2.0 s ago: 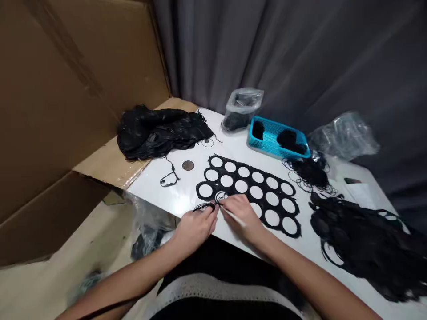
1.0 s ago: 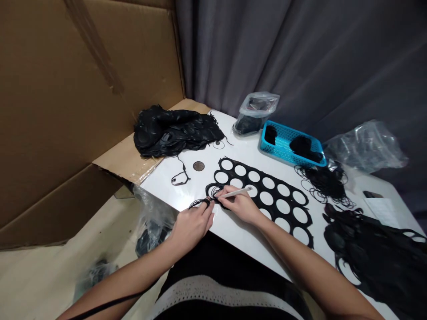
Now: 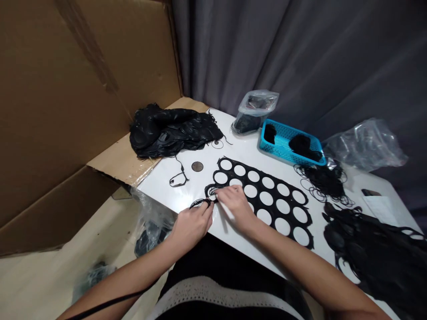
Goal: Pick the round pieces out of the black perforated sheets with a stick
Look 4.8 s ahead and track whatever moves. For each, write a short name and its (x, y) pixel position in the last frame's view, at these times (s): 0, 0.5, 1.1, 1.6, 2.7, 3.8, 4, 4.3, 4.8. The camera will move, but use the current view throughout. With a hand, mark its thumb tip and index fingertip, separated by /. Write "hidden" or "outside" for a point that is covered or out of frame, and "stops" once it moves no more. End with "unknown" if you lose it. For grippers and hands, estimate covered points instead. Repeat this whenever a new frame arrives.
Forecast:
white stick: (225, 208) (295, 168) (357, 180) (367, 197) (312, 169) (270, 122) (271, 123) (299, 114) (346, 194)
bunch of black rubber rings: (200, 204) (206, 184) (289, 175) (328, 173) (282, 165) (265, 130) (267, 130) (272, 125) (272, 125)
thin black rubber ring: (212, 192) (255, 188) (309, 185) hidden hidden hidden hidden hidden hidden
left hand: (209, 212)/(212, 204) (223, 187)/(224, 178) (307, 188)/(307, 174) (324, 136)/(348, 149) (272, 177)/(275, 186) (240, 159)/(248, 158) (242, 164)/(248, 155) (241, 168)/(247, 156) (288, 207)/(297, 193)
right hand: (222, 198)/(215, 199) (271, 180)/(280, 184) (322, 181)/(324, 187) (336, 180)/(336, 192) (291, 159)/(301, 166) (266, 117)/(268, 119) (273, 121)/(272, 119) (299, 111)/(297, 113) (320, 182)/(311, 184)

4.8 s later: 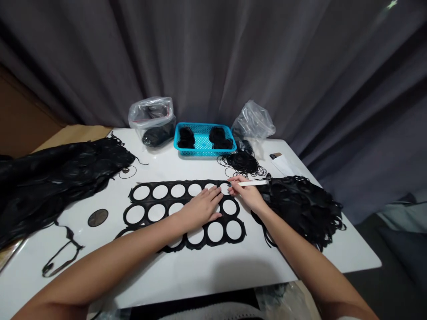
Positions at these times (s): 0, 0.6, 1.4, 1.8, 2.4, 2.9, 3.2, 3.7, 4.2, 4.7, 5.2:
white stick: (252, 183) (261, 178) (245, 186) (237, 194) (253, 202) (251, 204) (250, 205) (270, 189) (264, 233) (258, 242) (296, 212)
thin black rubber ring: (230, 207) (230, 207) (230, 207) (230, 207) (232, 206) (231, 206) (231, 205) (245, 192) hidden hidden hidden
thin black rubber ring: (234, 229) (234, 229) (234, 229) (234, 229) (234, 229) (234, 229) (234, 229) (234, 229) (237, 229) (237, 230) (267, 204)
right hand: (231, 182)/(230, 184) (240, 175)/(243, 181) (229, 189)/(232, 194) (234, 186)/(231, 188) (235, 207)/(235, 210) (233, 209)/(233, 213) (233, 210)/(235, 214) (262, 188)/(258, 190) (241, 234)/(240, 237) (239, 240)/(239, 246) (276, 203)/(272, 204)

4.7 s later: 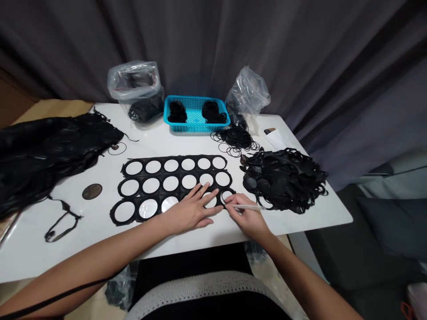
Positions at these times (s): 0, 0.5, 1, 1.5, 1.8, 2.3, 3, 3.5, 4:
white stick: (246, 206) (281, 179) (229, 202) (218, 227) (259, 180) (247, 130) (219, 178) (213, 194) (220, 153)
thin black rubber ring: (227, 198) (255, 174) hidden hidden hidden hidden hidden hidden hidden
thin black rubber ring: hidden hidden (209, 202) (210, 203) (235, 177) (237, 136) hidden hidden hidden
left hand: (212, 222)/(223, 208) (212, 225)/(224, 210) (197, 230)/(204, 211) (196, 229)/(205, 212) (195, 230)/(204, 214) (196, 206)/(200, 191) (198, 208)/(202, 191) (197, 210)/(202, 190) (200, 194)/(199, 174)
right hand: (228, 206)/(228, 211) (264, 172)/(260, 174) (211, 206)/(209, 209) (208, 216)/(205, 219) (244, 176)/(240, 178) (239, 129)/(245, 134) (205, 183)/(208, 188) (208, 186)/(204, 188) (205, 160)/(208, 164)

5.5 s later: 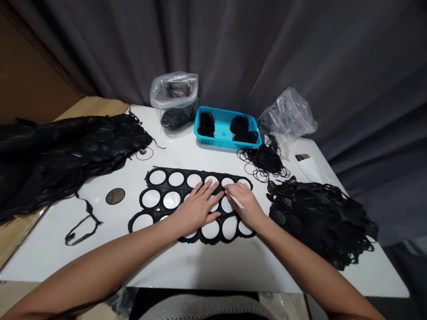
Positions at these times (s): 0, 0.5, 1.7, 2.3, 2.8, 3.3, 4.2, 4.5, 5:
white stick: (236, 200) (288, 150) (227, 184) (249, 154) (208, 177) (202, 194) (187, 176) (180, 192) (198, 148)
thin black rubber ring: hidden hidden hidden hidden hidden hidden (171, 186) (171, 187) (178, 164)
left hand: (221, 214)/(224, 193) (220, 213)/(223, 193) (206, 215)/(208, 192) (204, 218)/(203, 192) (190, 216)/(190, 194) (189, 218)/(189, 194) (180, 217)/(174, 194) (180, 217)/(174, 194) (171, 214)/(162, 193)
right hand: (228, 193)/(224, 194) (273, 148)/(274, 154) (211, 187)/(214, 192) (234, 154)/(236, 161) (192, 187)/(194, 189) (200, 186)/(198, 190) (173, 187)/(178, 189) (172, 194)/(171, 198) (182, 153)/(190, 158)

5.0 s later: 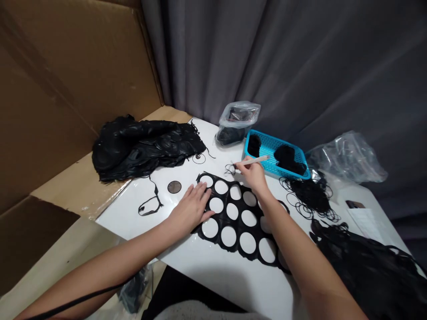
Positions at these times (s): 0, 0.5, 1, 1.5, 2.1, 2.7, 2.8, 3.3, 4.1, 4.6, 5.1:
white stick: (254, 161) (220, 178) (219, 182) (254, 158) (217, 197) (211, 205) (228, 175) (236, 202) (240, 190) (253, 210) (254, 210)
thin black rubber ring: (206, 181) (206, 181) (206, 182) (239, 158) hidden hidden hidden hidden hidden hidden hidden
thin black rubber ring: hidden hidden hidden hidden (199, 200) (198, 196) (214, 176) hidden hidden hidden hidden
thin black rubber ring: hidden hidden hidden hidden hidden hidden hidden (216, 205) (226, 188) hidden hidden
left hand: (214, 213)/(211, 191) (208, 209)/(205, 190) (207, 208)/(206, 190) (205, 208)/(204, 192) (201, 229)/(199, 211) (200, 227)/(199, 210) (199, 226)/(198, 210) (215, 239)/(215, 219) (212, 238)/(214, 219) (232, 240)/(233, 219) (229, 242)/(232, 221)
right hand: (238, 162)/(243, 168) (207, 184)/(212, 187) (207, 187)/(208, 191) (239, 157)/(243, 163) (201, 205)/(205, 209) (207, 198)/(204, 203) (223, 174)/(221, 180) (218, 209)/(221, 213) (234, 188)/(232, 192) (237, 211)/(237, 217) (236, 214)/(238, 219)

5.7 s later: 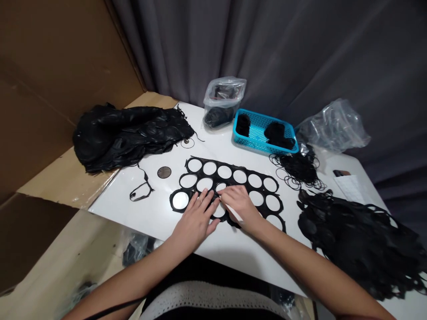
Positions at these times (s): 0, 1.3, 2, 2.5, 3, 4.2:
white stick: (231, 209) (258, 194) (320, 161) (339, 179) (321, 217) (261, 220)
left hand: (218, 218)/(221, 199) (233, 220)/(237, 203) (231, 218)/(236, 202) (216, 189)/(219, 172) (237, 236)/(249, 220) (229, 243)/(233, 225)
right hand: (222, 200)/(218, 203) (241, 197)/(244, 202) (294, 157)/(301, 164) (308, 172)/(309, 177) (287, 207)/(287, 213) (240, 219)/(240, 224)

